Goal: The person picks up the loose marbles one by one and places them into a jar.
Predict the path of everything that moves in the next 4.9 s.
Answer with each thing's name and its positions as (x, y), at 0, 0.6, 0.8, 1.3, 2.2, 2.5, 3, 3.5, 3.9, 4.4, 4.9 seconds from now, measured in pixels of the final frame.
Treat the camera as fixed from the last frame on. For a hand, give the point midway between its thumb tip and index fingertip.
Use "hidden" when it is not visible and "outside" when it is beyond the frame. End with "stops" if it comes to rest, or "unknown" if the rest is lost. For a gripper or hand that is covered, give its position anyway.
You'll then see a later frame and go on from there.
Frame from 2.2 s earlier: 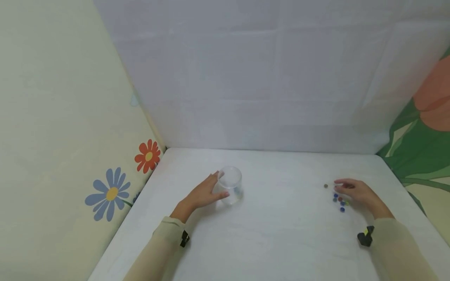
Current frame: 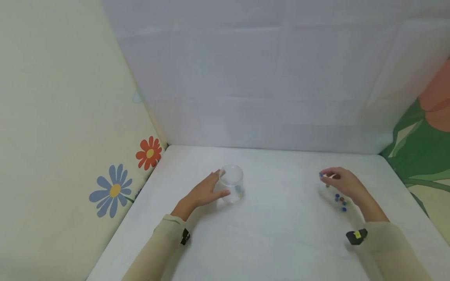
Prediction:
light blue glass marble: (321, 176) (312, 172) (309, 172) (299, 169) (272, 164) (263, 164) (251, 165) (240, 165) (238, 166) hidden hidden
right hand: (312, 176) (304, 174) (301, 173) (290, 170) (264, 165) (255, 166) (242, 166) (232, 167) (229, 168) (226, 170) (235, 169)

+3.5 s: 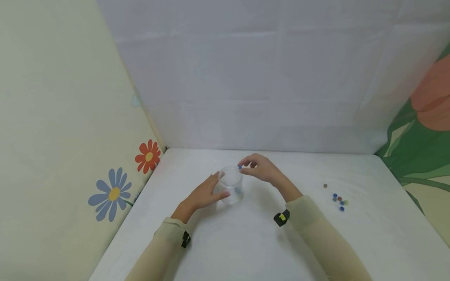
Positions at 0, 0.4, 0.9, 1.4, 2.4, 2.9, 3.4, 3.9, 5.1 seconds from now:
right hand: (231, 169) (228, 169) (226, 171) (234, 170) (267, 170) (283, 173) (304, 180) (325, 189) (335, 202)

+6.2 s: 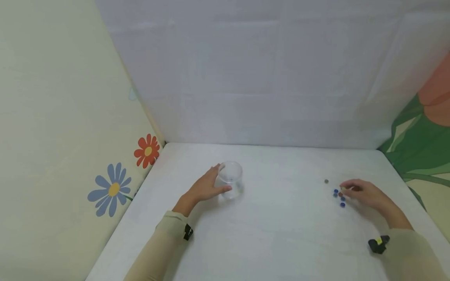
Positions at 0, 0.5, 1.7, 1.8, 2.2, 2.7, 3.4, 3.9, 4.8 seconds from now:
yellow-green glass marble: (343, 189) (331, 184) (306, 173) (304, 173) (290, 170) (279, 168) (259, 166) (249, 165) (234, 165)
right hand: (334, 190) (320, 183) (296, 174) (295, 173) (281, 170) (269, 169) (250, 167) (239, 166) (225, 166)

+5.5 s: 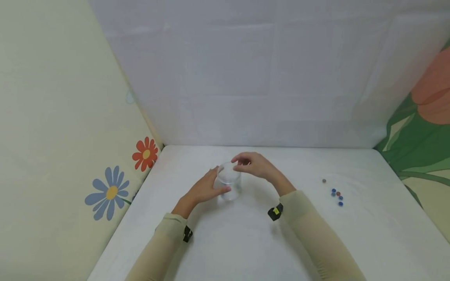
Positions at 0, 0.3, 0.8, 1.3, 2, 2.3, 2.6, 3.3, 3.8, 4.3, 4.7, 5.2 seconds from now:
right hand: (225, 166) (230, 165) (245, 166) (260, 168) (282, 171) (295, 172) (308, 173) (322, 183) (325, 189) stops

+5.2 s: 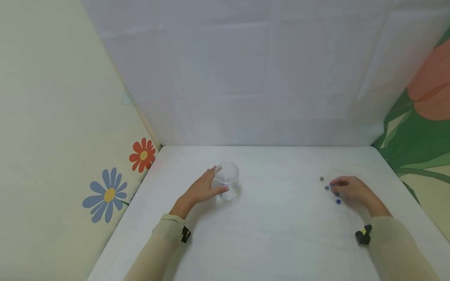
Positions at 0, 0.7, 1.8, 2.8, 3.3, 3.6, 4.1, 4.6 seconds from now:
blue glass marble: (332, 184) (327, 175) (307, 166) (272, 161) (251, 161) (242, 163) (233, 165) (230, 196)
right hand: (325, 187) (317, 175) (297, 167) (263, 162) (241, 163) (233, 164) (224, 168) (225, 169)

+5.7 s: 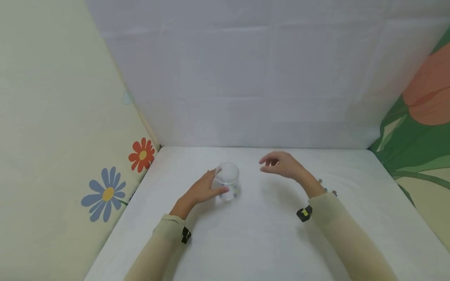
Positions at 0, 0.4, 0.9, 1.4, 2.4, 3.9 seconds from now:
right hand: (253, 167) (271, 170) (295, 177) (316, 191) (327, 203) (324, 200)

